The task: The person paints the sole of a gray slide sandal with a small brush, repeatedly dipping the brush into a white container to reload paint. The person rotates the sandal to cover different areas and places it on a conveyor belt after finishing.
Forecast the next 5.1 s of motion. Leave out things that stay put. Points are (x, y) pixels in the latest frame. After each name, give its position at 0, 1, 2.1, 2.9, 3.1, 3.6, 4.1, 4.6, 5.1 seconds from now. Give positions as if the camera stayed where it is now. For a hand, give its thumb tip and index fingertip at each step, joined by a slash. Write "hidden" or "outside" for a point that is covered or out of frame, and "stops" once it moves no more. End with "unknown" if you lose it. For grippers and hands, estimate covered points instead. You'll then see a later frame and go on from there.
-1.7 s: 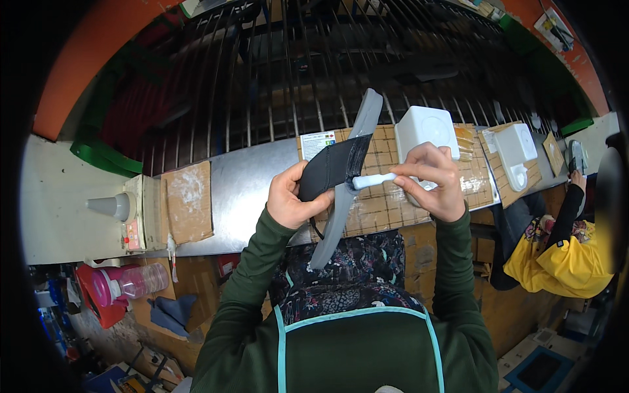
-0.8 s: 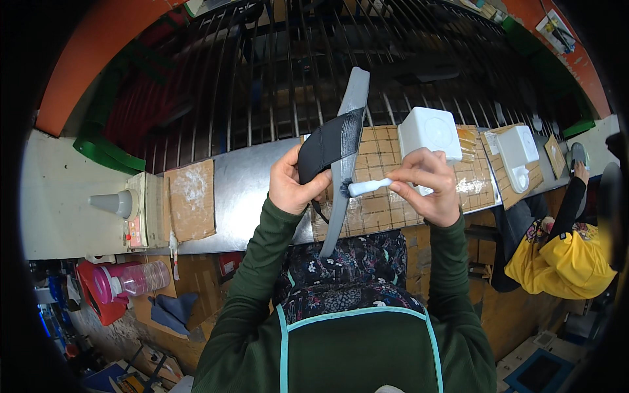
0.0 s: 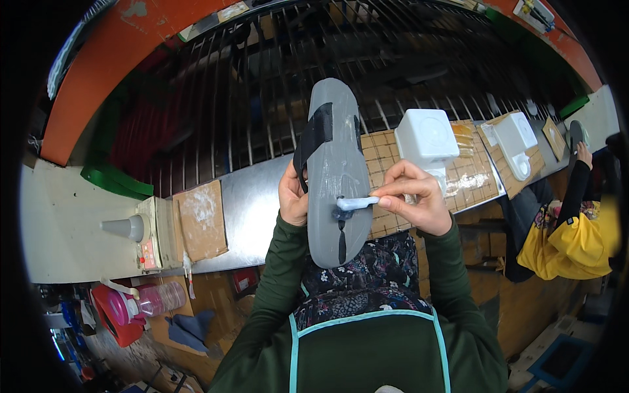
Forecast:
gray slide sandal with black strap: (335, 167) (301, 159) (320, 159) (311, 145) (309, 140) (319, 133) (337, 133) (348, 131) (351, 140)
small white brush with dark bristles: (366, 201) (375, 209) (377, 192) (378, 191) (380, 189) (383, 172) (388, 150) (388, 133) (384, 134)
left hand: (323, 189)/(316, 149) (318, 181)/(291, 167) (332, 192)/(310, 170) (321, 169)/(299, 152) (317, 158)/(296, 142) (320, 138)/(306, 129) (326, 123)/(323, 123) (332, 116)/(341, 128) (331, 123)/(347, 133)
right hand: (379, 195)/(375, 183) (385, 217)/(384, 206) (391, 200)/(391, 187) (391, 198)/(391, 186) (391, 195)/(392, 183) (394, 180)/(396, 167) (400, 159)/(402, 144) (405, 140)/(403, 125) (402, 135)/(398, 120)

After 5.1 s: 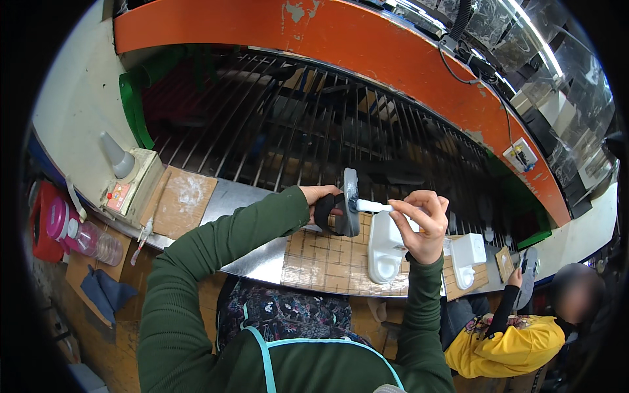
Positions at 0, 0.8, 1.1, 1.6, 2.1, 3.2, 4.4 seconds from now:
gray slide sandal with black strap: (342, 206) (328, 200) (310, 195) (314, 213) (324, 209) (314, 207) (314, 208)
small white brush with dark bristles: (379, 207) (373, 213) (360, 211) (345, 208) (347, 199) (359, 204) (344, 211)
left hand: (334, 186)/(341, 200) (313, 184)/(326, 192) (292, 180)/(306, 181) (298, 197)/(314, 202) (307, 198)/(320, 202) (294, 197)/(308, 204) (295, 197)/(311, 205)
right hand: (391, 213)/(394, 201) (387, 210)/(388, 199) (370, 219)/(372, 210) (356, 214)/(357, 200) (361, 202)/(361, 188) (372, 208)/(372, 195) (360, 211)/(358, 199)

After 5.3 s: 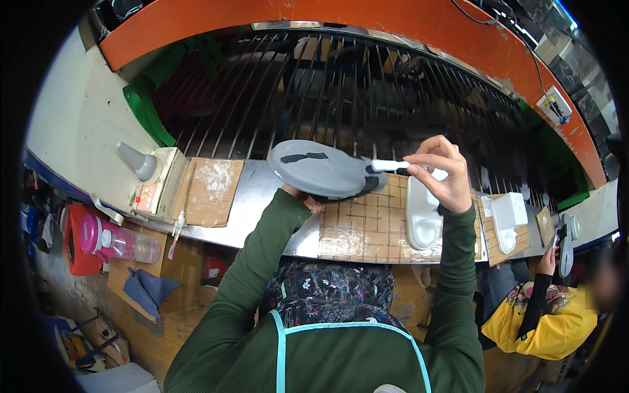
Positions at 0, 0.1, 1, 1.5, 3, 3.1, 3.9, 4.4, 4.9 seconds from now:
gray slide sandal with black strap: (328, 170) (324, 171) (325, 173) (339, 194) (340, 181) (349, 186) (359, 201) (359, 209) (361, 211)
small white brush with dark bristles: (395, 166) (392, 169) (356, 199) (379, 161) (366, 226) (372, 216) (403, 192) (407, 198) (408, 202)
left hand: (309, 162)/(326, 161) (313, 165)/(325, 156) (309, 181)/(313, 158) (321, 205)/(329, 178) (331, 198)/(324, 181) (338, 204)/(331, 188) (348, 221)/(342, 205) (346, 228)/(338, 214) (346, 230)/(343, 213)
right hand: (406, 171)/(406, 161) (403, 175)/(402, 166) (363, 211)/(369, 197) (384, 180)/(391, 168) (372, 233)/(374, 225) (379, 223)/(382, 215) (409, 204)/(417, 193) (417, 207)/(423, 196) (417, 211)/(422, 201)

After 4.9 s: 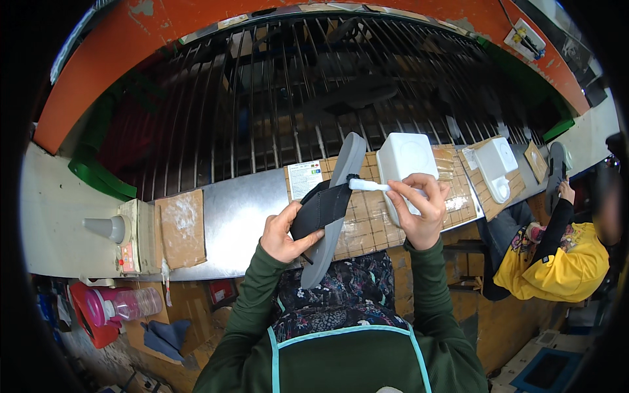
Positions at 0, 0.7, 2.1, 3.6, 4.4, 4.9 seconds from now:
gray slide sandal with black strap: (329, 208) (333, 211) (315, 192) (214, 124) (197, 135) (197, 135)
small white brush with dark bristles: (377, 187) (380, 192) (354, 213) (384, 234) (379, 238) (370, 238)
left hand: (320, 234)/(311, 216) (323, 235)/(315, 214) (311, 215)/(301, 199) (215, 132)/(216, 134) (246, 127)/(238, 125) (311, 126)/(303, 85)
right hand: (390, 193)/(392, 182) (391, 198)/(393, 187) (367, 217)/(367, 207) (384, 241)/(373, 240) (378, 246)/(367, 243) (374, 242)/(356, 242)

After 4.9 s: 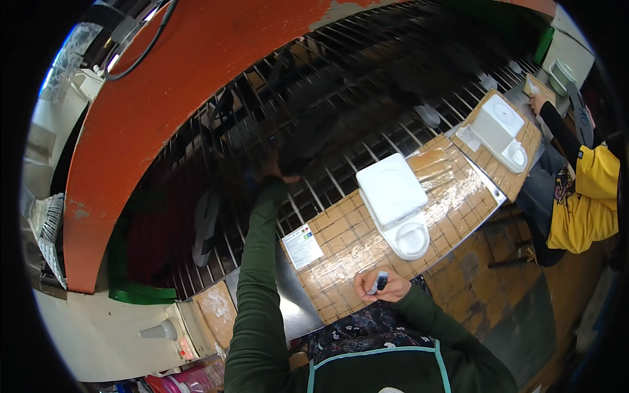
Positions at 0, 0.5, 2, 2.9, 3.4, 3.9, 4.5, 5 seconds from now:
small white brush with dark bristles: (377, 285) (384, 227) (325, 215) (327, 220) (327, 218) (339, 207) (409, 152) (390, 168)
gray slide sandal with black strap: (310, 140) (283, 218) (294, 271) (295, 271) (295, 268) (286, 251) (326, 219) (313, 206)
left hand: (299, 176)/(273, 141) (296, 259)/(272, 230) (315, 320)/(257, 311) (314, 314)/(266, 300) (317, 311)/(273, 297) (303, 295)/(269, 282) (304, 264)/(273, 242) (296, 226)/(281, 203)
right hand: (381, 289)/(365, 293) (381, 239)/(371, 253) (319, 221)/(319, 212) (321, 223)/(324, 218) (320, 221)/(323, 215) (322, 221)/(335, 209) (373, 188)/(394, 168) (340, 220)/(373, 190)

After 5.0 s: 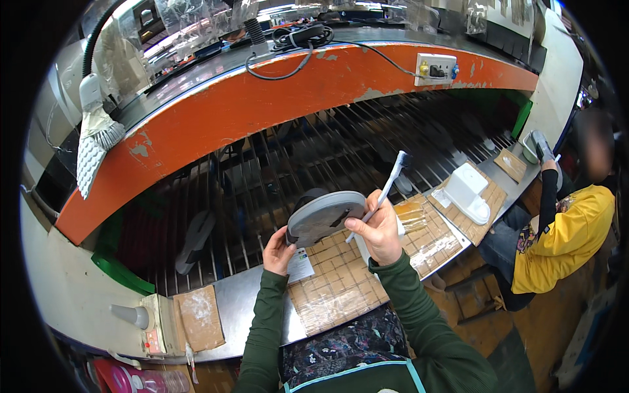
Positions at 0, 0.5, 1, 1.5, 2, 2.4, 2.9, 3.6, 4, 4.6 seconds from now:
small white brush with dark bristles: (383, 193) (365, 192) (357, 193) (354, 195) (385, 217) (409, 221) (443, 201) (425, 178) (418, 179) (416, 170)
gray slide sandal with black strap: (323, 219) (316, 225) (324, 241) (321, 254) (275, 250) (263, 239) (278, 212) (284, 220) stops
left hand: (294, 247)/(285, 227) (314, 261)/(315, 240) (318, 294)/(322, 271) (304, 303)/(315, 277) (275, 264)/(280, 260) (278, 254)/(272, 254) (274, 240)/(269, 230) (257, 227)/(258, 222) (249, 232)/(244, 223) (233, 253)/(226, 245)
right hand: (347, 223)/(371, 207) (326, 230)/(349, 211) (328, 211)/(349, 201) (331, 198)/(346, 197) (367, 218)/(375, 221) (392, 221)/(400, 222) (429, 202)/(435, 203) (412, 182)/(419, 180) (404, 185)/(411, 181) (401, 180)/(409, 177)

